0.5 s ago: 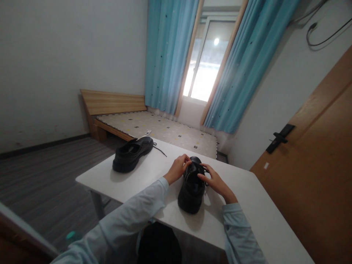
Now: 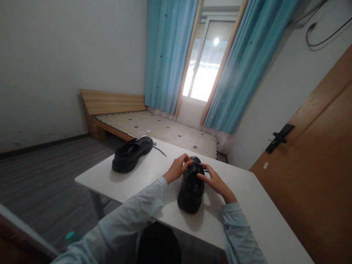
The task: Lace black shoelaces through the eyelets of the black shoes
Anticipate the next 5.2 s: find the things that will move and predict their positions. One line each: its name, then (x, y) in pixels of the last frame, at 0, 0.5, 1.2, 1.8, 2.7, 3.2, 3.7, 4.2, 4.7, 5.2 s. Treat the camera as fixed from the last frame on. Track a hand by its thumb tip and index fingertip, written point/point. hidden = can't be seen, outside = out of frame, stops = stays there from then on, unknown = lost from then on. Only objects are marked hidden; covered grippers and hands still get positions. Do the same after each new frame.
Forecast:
black shoelace: (195, 167) (194, 166) (193, 164) (192, 164) (189, 161) (190, 159) (189, 160) (191, 165) (189, 162) (189, 159)
left hand: (192, 162)/(190, 163) (192, 163)/(190, 161) (190, 162)/(190, 161) (188, 164)/(189, 162) (181, 157)/(185, 157) (183, 153)/(184, 152) (187, 156)/(189, 156) (187, 165)/(189, 164) (183, 159)/(184, 160) (183, 156)/(184, 155)

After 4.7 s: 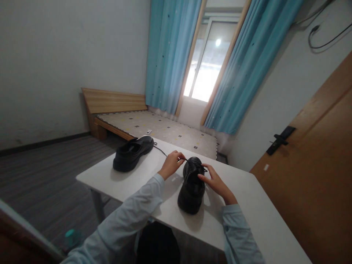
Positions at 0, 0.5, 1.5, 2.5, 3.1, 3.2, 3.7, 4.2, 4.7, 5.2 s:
black shoelace: (190, 163) (189, 160) (198, 167) (210, 167) (207, 175) (207, 175) (205, 173) (205, 177) (205, 174) (197, 163)
left hand: (184, 160)/(185, 160) (184, 156)/(184, 156) (195, 169)/(194, 167) (192, 161)/(191, 161) (189, 163)/(190, 162) (189, 163)/(190, 162) (188, 163)/(189, 162) (189, 163)/(188, 163) (188, 161)/(188, 161) (187, 153)/(185, 155)
right hand: (199, 175)/(200, 165) (199, 175)/(201, 166) (199, 174)/(197, 166) (218, 163)/(217, 162) (209, 176)/(206, 167) (207, 179)/(203, 167) (204, 176)/(200, 163) (200, 176)/(201, 163) (199, 176)/(203, 161) (200, 176)/(204, 161)

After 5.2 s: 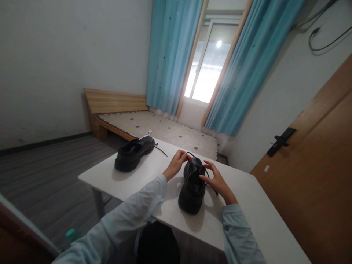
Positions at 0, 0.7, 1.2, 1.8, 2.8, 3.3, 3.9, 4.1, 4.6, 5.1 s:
black shoelace: (198, 163) (197, 165) (194, 164) (189, 160) (185, 157) (188, 161) (188, 163) (186, 161) (184, 156) (181, 153)
left hand: (188, 153)/(186, 155) (190, 164)/(189, 164) (186, 163)/(185, 163) (180, 155)/(180, 155) (177, 146)/(176, 148) (191, 159)/(190, 160) (184, 165)/(186, 163) (183, 161)/(183, 161) (178, 154)/(180, 153) (175, 149)/(176, 148)

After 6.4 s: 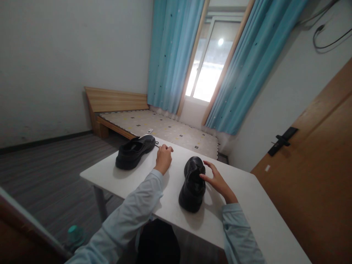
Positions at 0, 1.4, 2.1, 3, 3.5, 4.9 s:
left hand: (168, 153)/(173, 152) (169, 149)/(171, 147) (200, 169)/(201, 169) unknown

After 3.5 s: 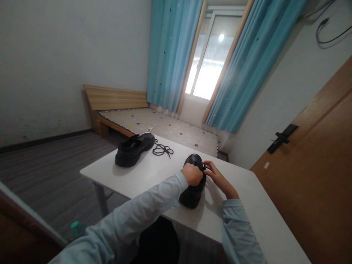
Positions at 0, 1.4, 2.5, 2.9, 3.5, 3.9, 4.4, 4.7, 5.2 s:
left hand: (198, 179)/(198, 178) (201, 174)/(203, 174) (204, 172)/(201, 173) (205, 178)/(203, 176) (198, 188)/(197, 188) (192, 197)/(193, 197) (200, 191)/(195, 188) (197, 165)/(189, 170) (191, 175)/(186, 178)

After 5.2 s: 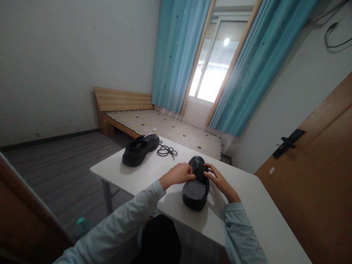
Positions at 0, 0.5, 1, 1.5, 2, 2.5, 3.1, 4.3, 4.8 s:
black shoe: (196, 185) (197, 184) (200, 191) (196, 192) (196, 185) (197, 184) (196, 185) (198, 182) (195, 180)
gray insole: (195, 188) (191, 190) (175, 200) (187, 180) (178, 165) (164, 157) (166, 156) (163, 158) (163, 158)
left hand: (194, 177)/(190, 180) (191, 176)/(183, 183) (182, 181)/(170, 186) (187, 170)/(185, 174) (178, 159)/(176, 159) (162, 154)/(161, 152) (167, 155)/(165, 149) (201, 207)/(202, 193) (193, 193)/(202, 182)
right hand: (205, 172)/(203, 166) (205, 172)/(203, 166) (205, 171)/(202, 165) (206, 171)/(202, 163) (205, 171)/(202, 165) (206, 172)/(203, 165) (206, 172)/(203, 165) (207, 170)/(207, 163) (211, 166)/(211, 165)

